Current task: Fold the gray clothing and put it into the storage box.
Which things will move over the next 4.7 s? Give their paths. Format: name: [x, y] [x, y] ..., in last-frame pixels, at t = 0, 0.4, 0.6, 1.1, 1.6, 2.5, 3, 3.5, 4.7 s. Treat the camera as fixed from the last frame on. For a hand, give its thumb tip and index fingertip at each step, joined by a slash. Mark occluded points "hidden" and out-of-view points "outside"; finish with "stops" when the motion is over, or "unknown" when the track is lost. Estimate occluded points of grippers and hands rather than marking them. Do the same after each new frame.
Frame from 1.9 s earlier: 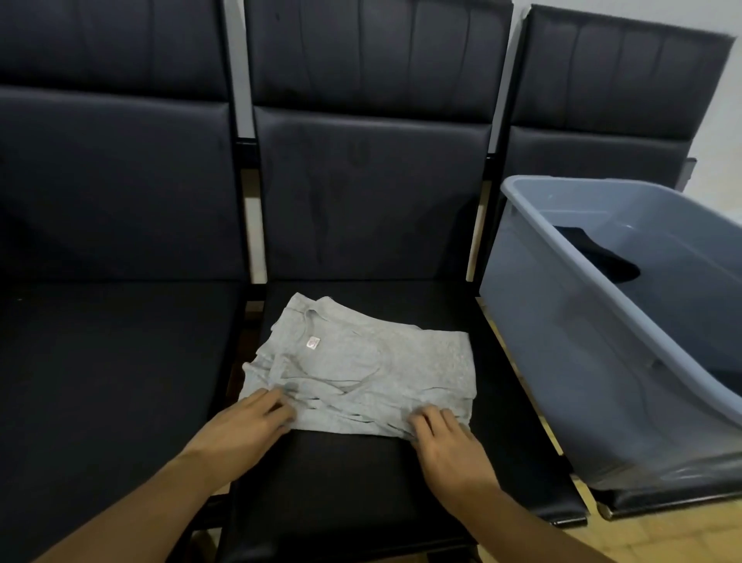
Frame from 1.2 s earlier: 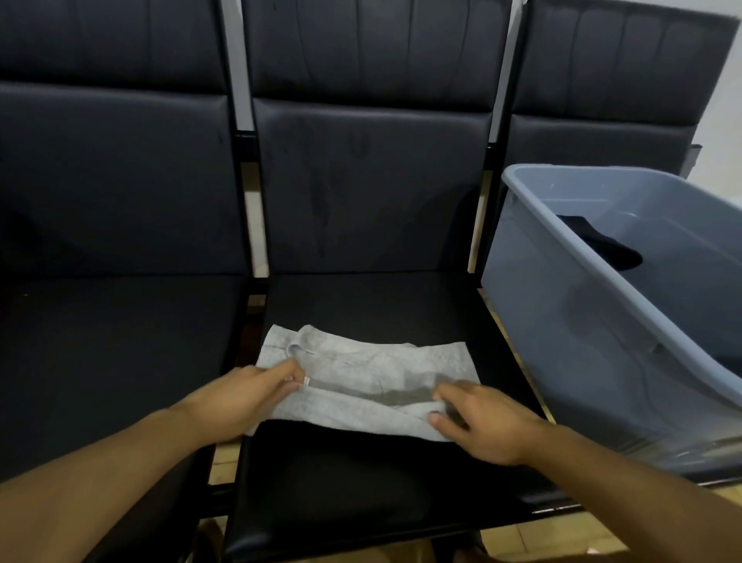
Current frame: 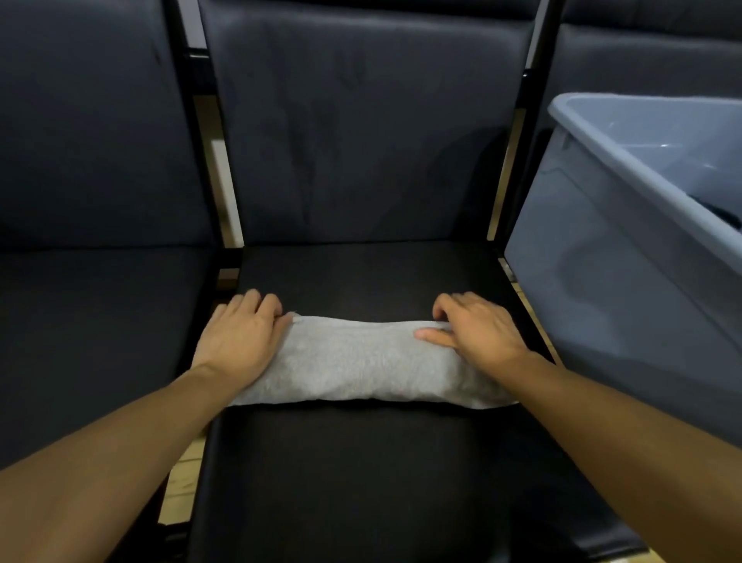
gray shirt: [362, 362] [362, 363] [358, 360] [375, 367] [364, 399] [396, 409] [417, 393] [407, 387] [401, 384]
left hand: [284, 314]/[275, 314] [345, 370]/[338, 324] [343, 370]/[339, 319] [325, 341]/[326, 309] [349, 550]/[362, 439] [384, 382]/[380, 396] [388, 328]/[386, 323] [412, 385]/[400, 329] [389, 342]/[348, 368]
right hand: [419, 328]/[439, 318] [404, 383]/[391, 337] [393, 385]/[383, 333] [359, 395]/[403, 361] [380, 551]/[366, 474] [409, 368]/[403, 337] [440, 326]/[439, 303] [416, 360]/[417, 323] [421, 360]/[447, 378]

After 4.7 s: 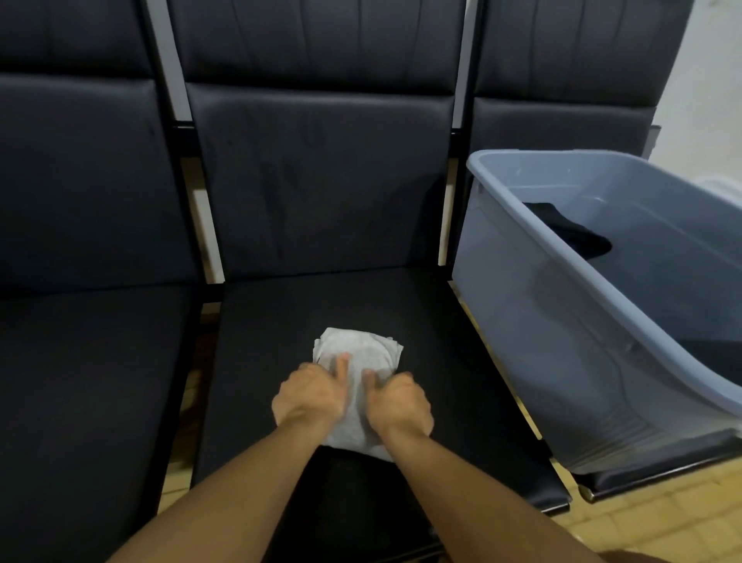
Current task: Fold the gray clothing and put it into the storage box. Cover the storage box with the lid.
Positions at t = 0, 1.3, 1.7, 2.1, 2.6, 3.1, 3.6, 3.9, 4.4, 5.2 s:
gray shirt: [357, 389] [690, 292] [642, 364] [646, 351] [650, 335] stops
white plastic box lid: [723, 189] [723, 189] [723, 189] [723, 189] [723, 189] [723, 189] [723, 189] outside outside outside
left hand: [344, 352]/[312, 379] [638, 248]/[612, 245] [608, 308]/[609, 265] unknown
right hand: [372, 366]/[397, 382] [695, 255]/[703, 260] [640, 301]/[637, 282] unknown

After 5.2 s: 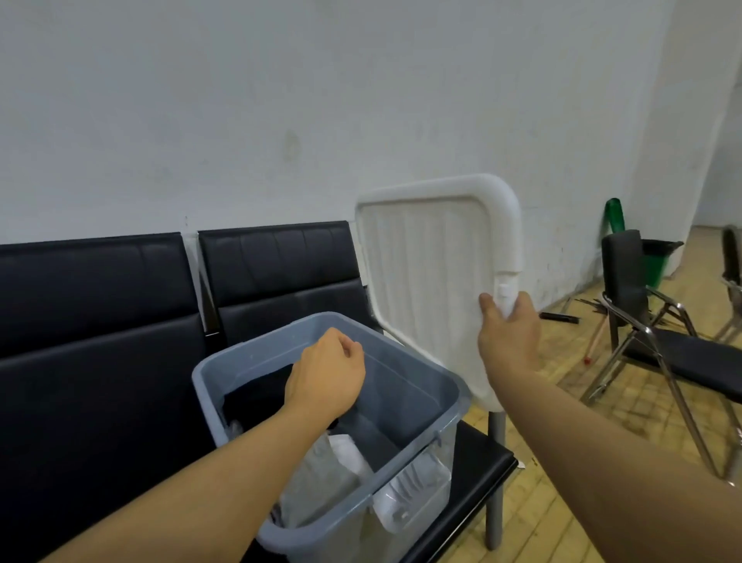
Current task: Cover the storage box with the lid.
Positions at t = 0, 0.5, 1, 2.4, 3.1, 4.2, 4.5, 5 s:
white plastic box lid: [435, 279] [372, 222] [306, 289] [335, 394] [333, 388] stops
left hand: [353, 339]/[352, 354] [317, 339]/[312, 365] [217, 338]/[215, 380] [267, 431]/[219, 420] [338, 416]/[323, 394] [340, 424]/[326, 400] [338, 418]/[324, 396] [274, 354]/[266, 344]
right hand: [489, 291]/[492, 307] [438, 243]/[450, 264] [369, 325]/[370, 328] [423, 409]/[458, 381] [399, 410]/[390, 404] [374, 418]/[381, 440] [358, 395]/[383, 430] [280, 354]/[281, 341]

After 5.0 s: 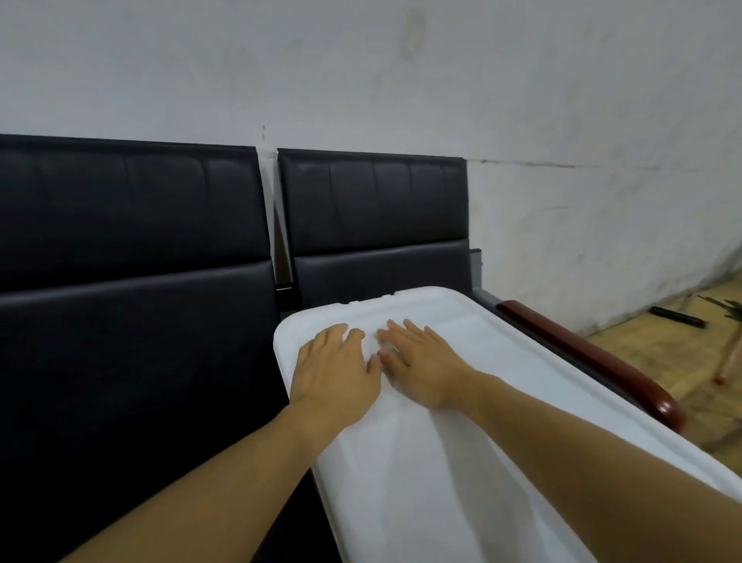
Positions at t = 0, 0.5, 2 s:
left hand: [376, 352]/[362, 331] [353, 322]/[339, 297] [259, 373]/[261, 353]
right hand: [382, 349]/[379, 325] [346, 292]/[360, 308] [333, 353]/[333, 329]

